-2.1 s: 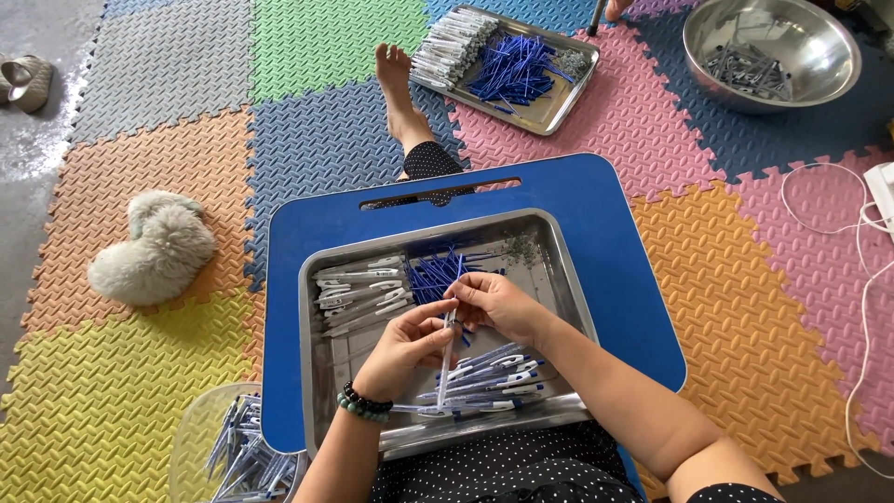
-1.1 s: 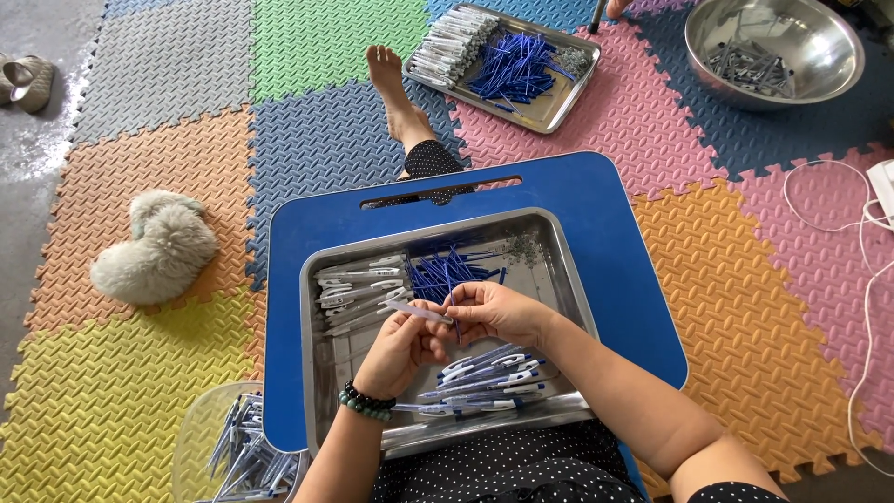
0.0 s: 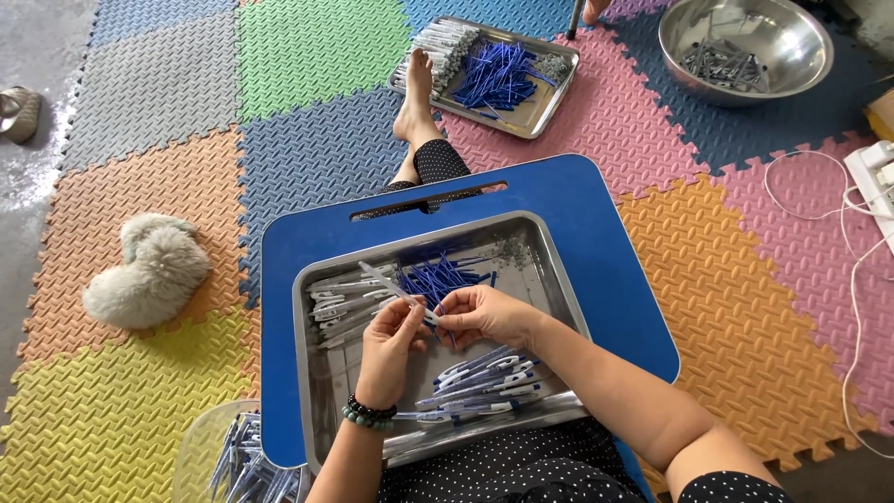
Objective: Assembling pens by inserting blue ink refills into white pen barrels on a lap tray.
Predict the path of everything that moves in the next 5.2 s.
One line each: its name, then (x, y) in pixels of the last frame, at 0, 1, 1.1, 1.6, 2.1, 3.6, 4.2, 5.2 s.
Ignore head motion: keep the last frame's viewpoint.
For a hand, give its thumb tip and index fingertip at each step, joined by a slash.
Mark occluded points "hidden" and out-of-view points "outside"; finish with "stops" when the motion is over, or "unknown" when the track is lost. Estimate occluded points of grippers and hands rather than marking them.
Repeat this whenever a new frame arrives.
white pen barrel: (401, 295) (358, 310) (366, 320) hidden hidden hidden hidden hidden
blue ink refill: hidden (523, 229) (522, 233) (532, 223) (529, 231) (463, 246) (456, 302) hidden
left hand: (419, 308)/(420, 298) (339, 330)/(349, 312) (343, 338)/(354, 324) (423, 361)/(422, 352) (449, 382)/(444, 371) (422, 326)/(418, 295) (425, 327)/(417, 294) (433, 336)/(431, 306)
right hand: (441, 322)/(438, 316) (507, 239)/(513, 240) (510, 238)/(515, 240) (521, 228)/(518, 230) (517, 239)/(515, 232) (429, 266)/(438, 260) (422, 321)/(430, 312) (433, 288)/(433, 291)

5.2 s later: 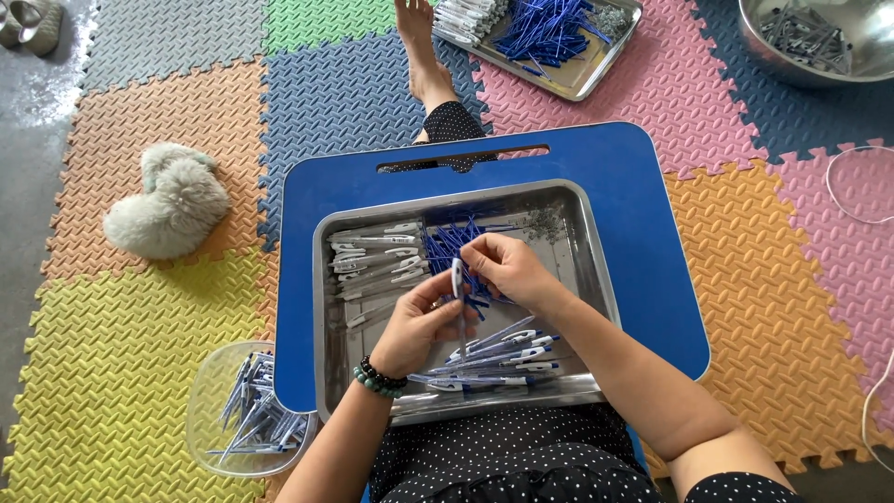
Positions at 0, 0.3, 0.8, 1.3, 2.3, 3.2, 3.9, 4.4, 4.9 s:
white pen barrel: (460, 305) (468, 320) (462, 338) (463, 341) (444, 319) (388, 285) hidden hidden hidden
blue ink refill: hidden (482, 259) (501, 247) (487, 260) (479, 288) (534, 203) (533, 207) (521, 212) (489, 254)
white pen barrel: hidden hidden hidden hidden hidden hidden (436, 380) (454, 323) (451, 290)
left hand: (457, 301)/(456, 270) (469, 321)/(475, 288) (465, 330)/(475, 287) (464, 333)/(479, 292) (443, 303)/(448, 273) (379, 280)/(379, 287) (425, 386)/(426, 373) (439, 350)/(449, 325) (455, 290)/(453, 261)
right hand: (463, 252)/(462, 255) (496, 224)/(485, 229) (538, 195)/(525, 197) (506, 210)/(499, 219) (474, 249)/(472, 267) (528, 212)/(531, 210) (518, 220)/(514, 201) (502, 222)/(503, 221) (460, 273)/(471, 260)

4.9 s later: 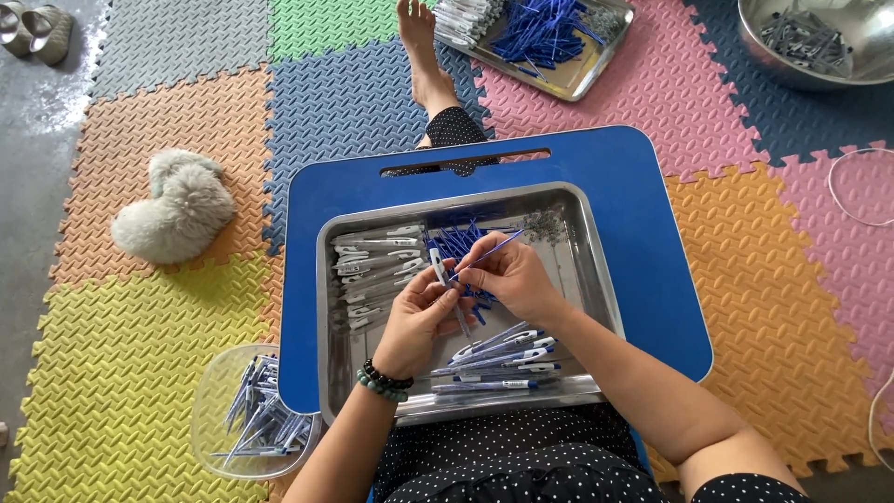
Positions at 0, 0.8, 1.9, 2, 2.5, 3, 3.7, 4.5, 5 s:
blue ink refill: (487, 254) (484, 275) hidden hidden hidden hidden hidden hidden hidden
white pen barrel: (450, 291) (452, 294) (469, 314) (469, 314) (466, 327) (444, 320) (439, 334) (387, 279) hidden
blue ink refill: hidden hidden hidden hidden (480, 248) (467, 274) (480, 257) (559, 197) (565, 198)
left hand: (454, 291)/(451, 262) (456, 292)/(451, 266) (474, 318)/(476, 284) (474, 320)/(477, 286) (470, 324)/(465, 274) (441, 297)/(452, 293) (443, 307)/(449, 301) (397, 299)/(400, 285) (489, 352)/(485, 340)
right hand: (458, 274)/(469, 261) (451, 288)/(461, 281) (463, 256)/(472, 269) (467, 251)/(474, 266) (493, 234)/(487, 235) (472, 263)/(456, 270) (484, 246)/(473, 250) (555, 195)/(549, 197) (558, 196)/(556, 199)

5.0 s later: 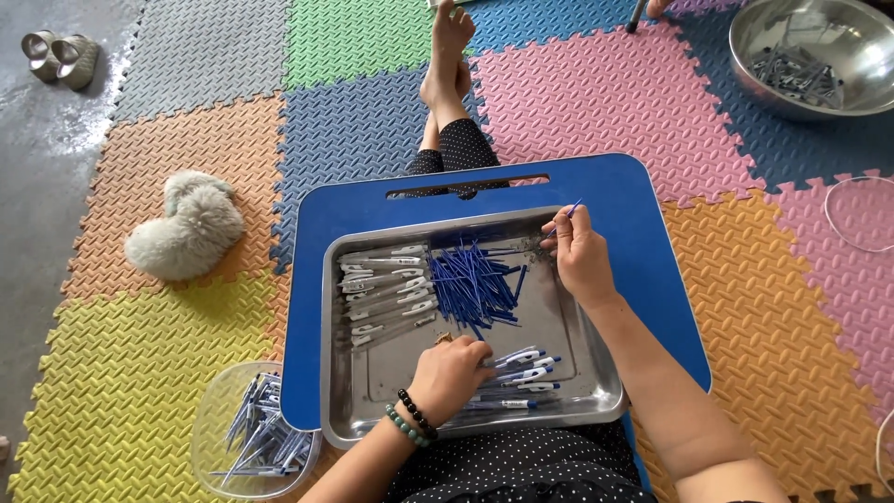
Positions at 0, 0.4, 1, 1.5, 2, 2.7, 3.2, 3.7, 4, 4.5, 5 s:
blue ink refill: (564, 221) (571, 220) (577, 225) (564, 223) (493, 274) (491, 285) (487, 293) (482, 307) (487, 290) hidden hidden
white pen barrel: hidden hidden (461, 364) (471, 326) (452, 313) (458, 312) (455, 313) (454, 310) (454, 315) (469, 337) (476, 348)
left hand: (490, 370)/(486, 358) (470, 383)/(466, 367) (473, 373)/(474, 359) (466, 298)/(476, 296) (456, 319)/(441, 277) (469, 318)/(450, 279) (464, 315)/(447, 280) (465, 316)/(445, 281) (459, 321)/(450, 284) (472, 337)/(473, 311) (483, 353)/(489, 337)
right hand: (557, 219)/(556, 222) (553, 232)/(559, 217) (559, 235)/(560, 226) (544, 236)/(544, 234) (455, 293)/(460, 286) (456, 304)/(460, 296) (455, 305)/(457, 299) (452, 310)/(454, 303) (462, 305)/(462, 270) (471, 283)/(472, 290) (502, 256)/(490, 262)

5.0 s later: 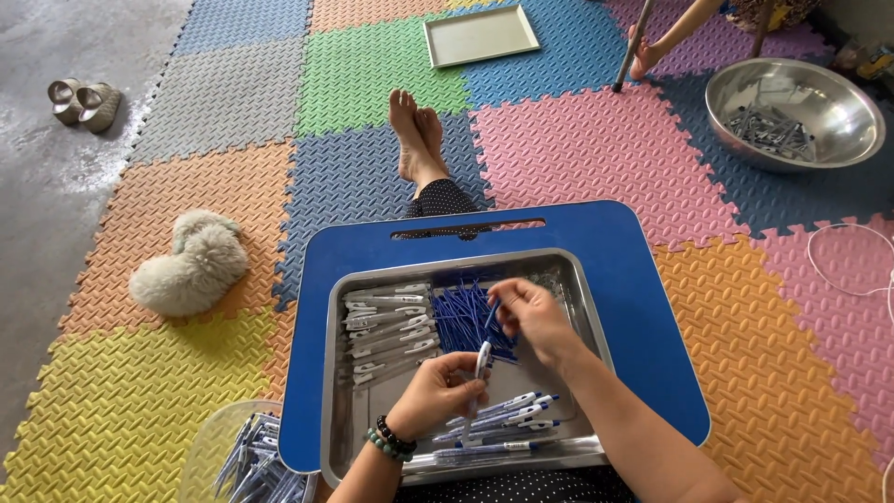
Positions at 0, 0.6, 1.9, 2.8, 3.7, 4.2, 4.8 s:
white pen barrel: (476, 381) (468, 379) (456, 391) (385, 307) hidden hidden hidden
blue ink refill: (492, 316) (472, 302) (479, 324) (568, 263) (557, 270) (553, 272) (553, 276)
left hand: (483, 386)/(489, 370) (468, 366)/(469, 322) (455, 364)/(457, 366) (374, 319)/(357, 293) (498, 423)/(487, 409) (495, 414)/(488, 408) (486, 392)/(489, 382)
right hand: (502, 290)/(490, 296) (473, 313)/(473, 340) (484, 314)/(473, 332) (554, 265)/(541, 269) (548, 274)/(546, 275) stops

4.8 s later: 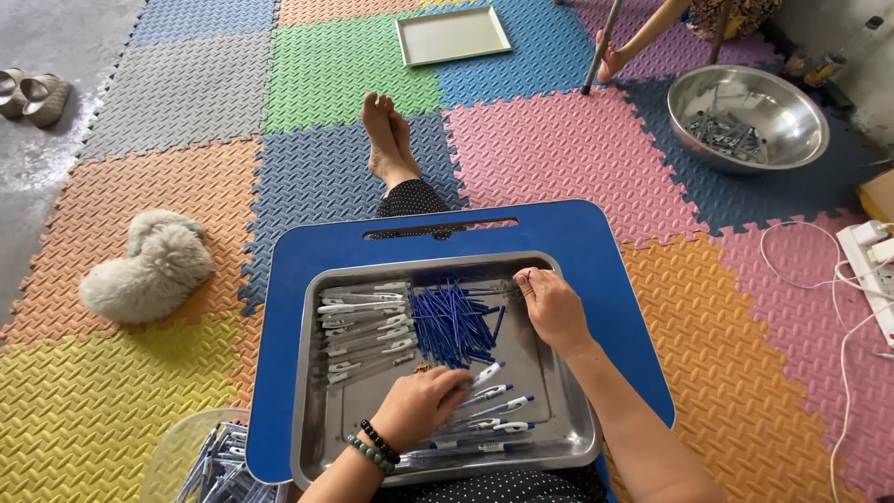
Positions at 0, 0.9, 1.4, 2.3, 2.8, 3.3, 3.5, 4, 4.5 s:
blue ink refill: (528, 277) (486, 286) (474, 312) (470, 288) hidden hidden hidden hidden hidden
white pen barrel: (468, 386) (443, 339) (442, 339) (438, 340) (459, 367) (465, 387) (457, 368) (434, 359) (418, 369)
blue ink refill: hidden hidden hidden hidden hidden (505, 286) (461, 306) (445, 332) (453, 322)
left hand: (464, 391)/(466, 381) (442, 338)/(439, 309) (443, 343)/(433, 314) (441, 341)/(430, 316) (463, 365)/(457, 334) (470, 393)/(473, 340) (457, 368)/(450, 315) (428, 342)/(441, 327) (420, 344)/(435, 331)
right hand: (520, 279)/(520, 281) (467, 293)/(464, 294) (443, 328)/(449, 320) (455, 322)/(459, 279) (452, 312)/(460, 323) (518, 269)/(501, 268) (475, 299)/(465, 294) (452, 322)/(438, 332) (466, 303)/(453, 307)

